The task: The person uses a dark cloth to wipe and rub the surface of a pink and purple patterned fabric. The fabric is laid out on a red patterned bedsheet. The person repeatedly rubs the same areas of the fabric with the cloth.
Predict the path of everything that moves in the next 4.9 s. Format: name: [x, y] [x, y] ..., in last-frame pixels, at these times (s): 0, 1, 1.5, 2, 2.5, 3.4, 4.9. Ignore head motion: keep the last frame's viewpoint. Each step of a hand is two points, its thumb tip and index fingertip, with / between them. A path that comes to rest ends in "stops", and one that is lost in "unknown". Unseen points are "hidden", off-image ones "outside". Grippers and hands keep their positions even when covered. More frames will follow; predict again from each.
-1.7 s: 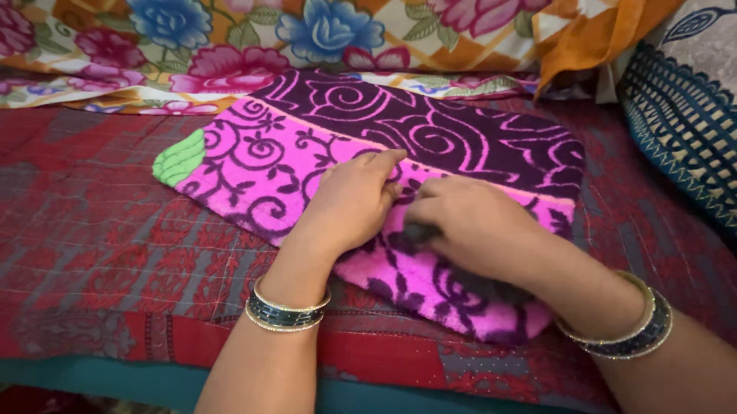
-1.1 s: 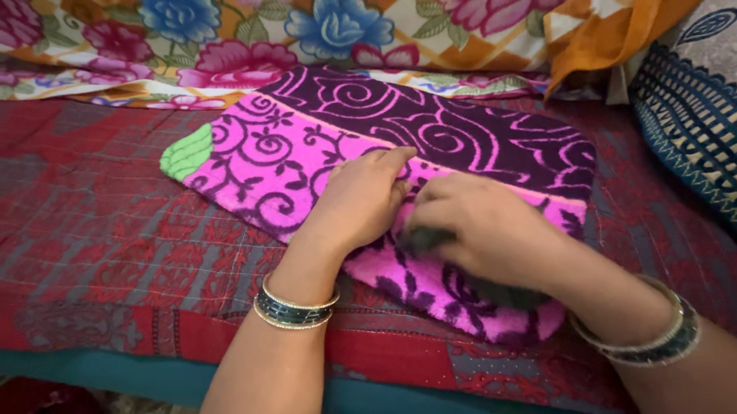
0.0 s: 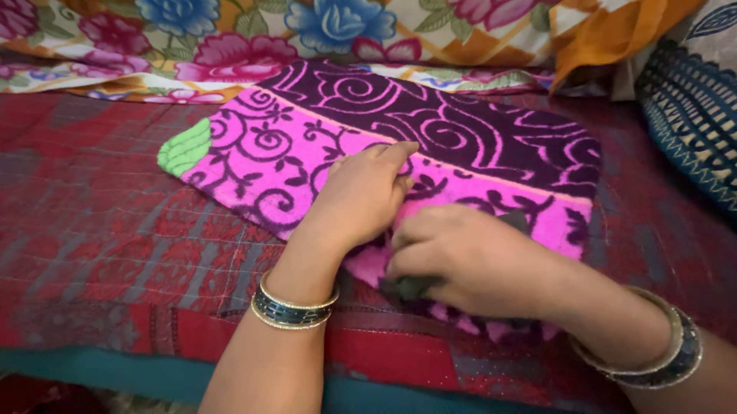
dark wiping cloth: [417, 285] [411, 286] [408, 284] [413, 272] [407, 283] [405, 292] [413, 269]
right hand: [416, 288]/[402, 270] [414, 293]/[396, 276] [415, 290]/[395, 273] [415, 287]/[396, 268] [417, 293]/[391, 277] [410, 296]/[390, 282] [422, 276]/[401, 261]

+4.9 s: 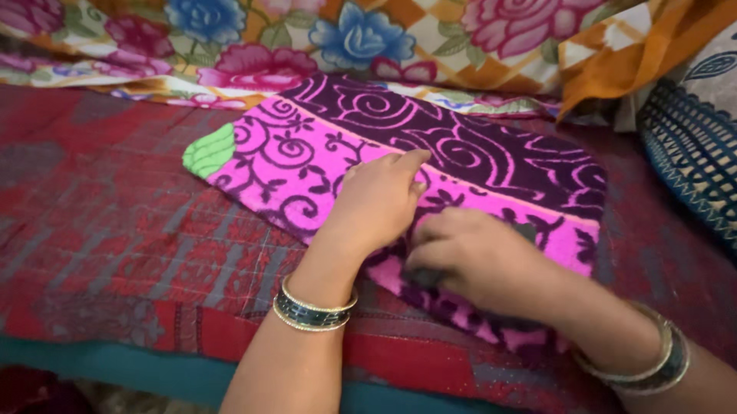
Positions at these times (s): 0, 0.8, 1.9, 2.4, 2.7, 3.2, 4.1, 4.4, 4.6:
dark wiping cloth: [428, 277] [488, 267] [489, 258] [489, 261] [490, 277] [493, 280] [448, 247] [500, 255] [494, 273]
left hand: [421, 184]/[424, 155] [414, 190]/[421, 160] [408, 195]/[418, 164] [411, 194]/[420, 163] [414, 197]/[424, 162] [417, 201]/[426, 165] stops
right hand: [436, 284]/[417, 269] [449, 243]/[432, 228] [448, 218]/[437, 199] [451, 219]/[439, 199] [440, 247]/[426, 228] [441, 247]/[429, 230] [449, 252]/[432, 235] [460, 214]/[448, 196] [451, 236]/[439, 218]

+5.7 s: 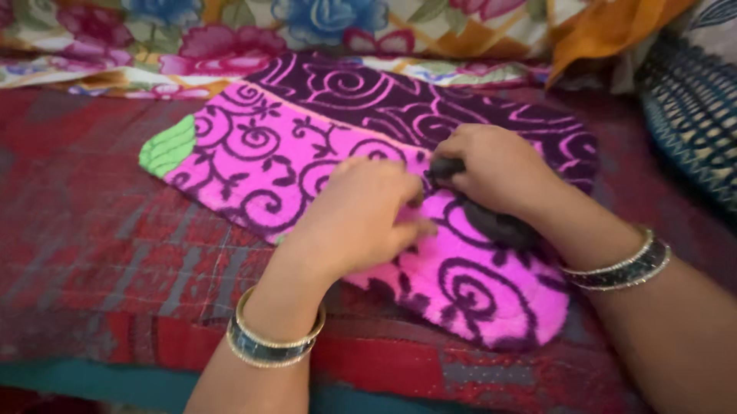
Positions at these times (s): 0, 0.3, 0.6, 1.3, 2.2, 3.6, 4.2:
dark wiping cloth: [488, 221] [479, 234] [478, 208] [517, 208] [442, 178] [436, 163] [427, 188]
pink and purple patterned fabric: [382, 184] [393, 181] [391, 166] [403, 175] [388, 185] stops
left hand: [430, 233]/[414, 204] [402, 333]/[435, 251] [392, 265]/[415, 243] [437, 215]/[425, 136] [434, 222]/[417, 141] [442, 222]/[428, 105] [435, 218]/[432, 97]
right hand: [447, 184]/[436, 170] [439, 191]/[423, 175] [443, 168]/[436, 153] [465, 177]/[450, 160] [450, 178]/[434, 166] [442, 177]/[427, 153] [435, 195]/[418, 179]

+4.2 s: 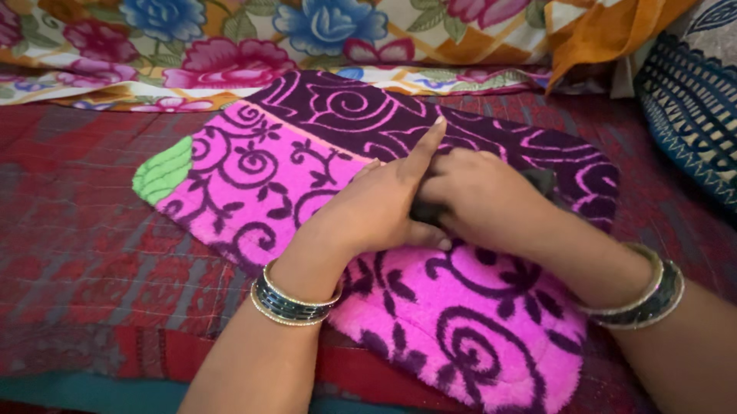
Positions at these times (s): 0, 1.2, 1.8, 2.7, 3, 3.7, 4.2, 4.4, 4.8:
dark wiping cloth: [431, 213] [506, 216] [448, 182] [504, 218] [448, 193] [515, 214] [513, 215] [452, 190] [451, 196]
left hand: [440, 248]/[436, 118] [446, 247]/[418, 162] [447, 247]/[419, 165] [447, 246]/[427, 167] [446, 245]/[425, 162] [447, 245]/[428, 174] [447, 246]/[431, 171] [446, 247]/[430, 182] [449, 244]/[422, 155]
right hand: [439, 221]/[420, 203] [471, 174]/[458, 160] [450, 193]/[440, 177] [468, 177]/[457, 162] [459, 203]/[446, 190] [482, 173]/[468, 155] [478, 173]/[465, 161] [460, 201]/[446, 183] [460, 202]/[443, 188]

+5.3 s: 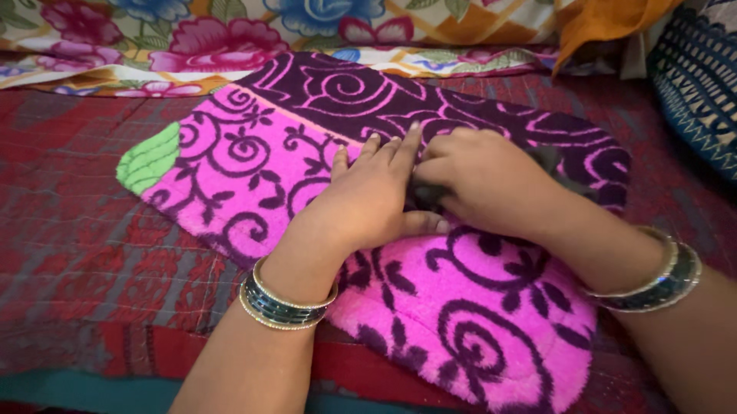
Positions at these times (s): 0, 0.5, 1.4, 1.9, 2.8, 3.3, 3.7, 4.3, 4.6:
dark wiping cloth: [431, 192] [431, 178] [490, 206] [459, 152] [514, 163] [502, 177] [534, 130] [504, 166] [512, 161]
pink and purple patterned fabric: [386, 205] [386, 205] [389, 170] [388, 184] [374, 194] [372, 191] [370, 185] [372, 194] [376, 195]
left hand: [444, 231]/[412, 126] [406, 331]/[435, 212] [427, 270]/[399, 240] [449, 210]/[426, 138] [431, 203]/[423, 193] [429, 196]/[426, 190] [424, 189]/[432, 181] [422, 202]/[433, 195] [421, 202]/[434, 197]
right hand: [446, 194]/[430, 175] [445, 184]/[428, 169] [447, 181]/[431, 172] [464, 160]/[452, 149] [471, 124]/[463, 107] [467, 143]/[458, 130] [495, 94]/[494, 80] [472, 133]/[464, 122] [482, 128]/[469, 114]

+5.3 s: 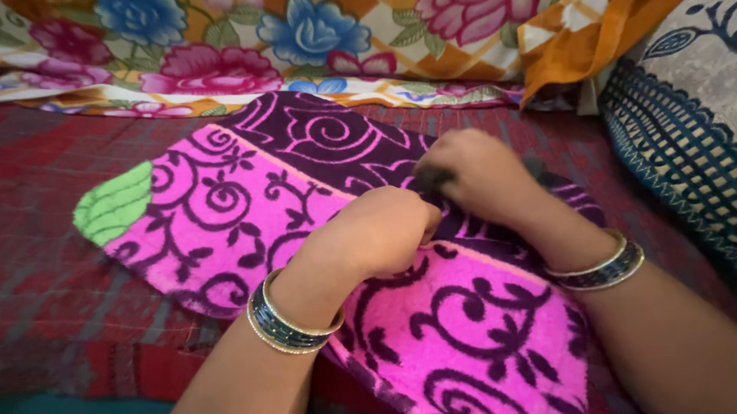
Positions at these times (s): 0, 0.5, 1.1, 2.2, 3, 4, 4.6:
dark wiping cloth: [435, 181] [436, 191] [446, 169] [448, 160] [456, 166] [439, 193] [449, 190]
left hand: [406, 246]/[417, 241] [408, 245]/[418, 236] [425, 235]/[418, 221] [425, 239]/[411, 216] [426, 241]/[411, 224] stops
right hand: [446, 182]/[428, 168] [436, 192]/[420, 181] [448, 182]/[433, 161] [440, 172]/[433, 158] [451, 159]/[440, 143] [445, 206]/[432, 190] [457, 198]/[438, 179]

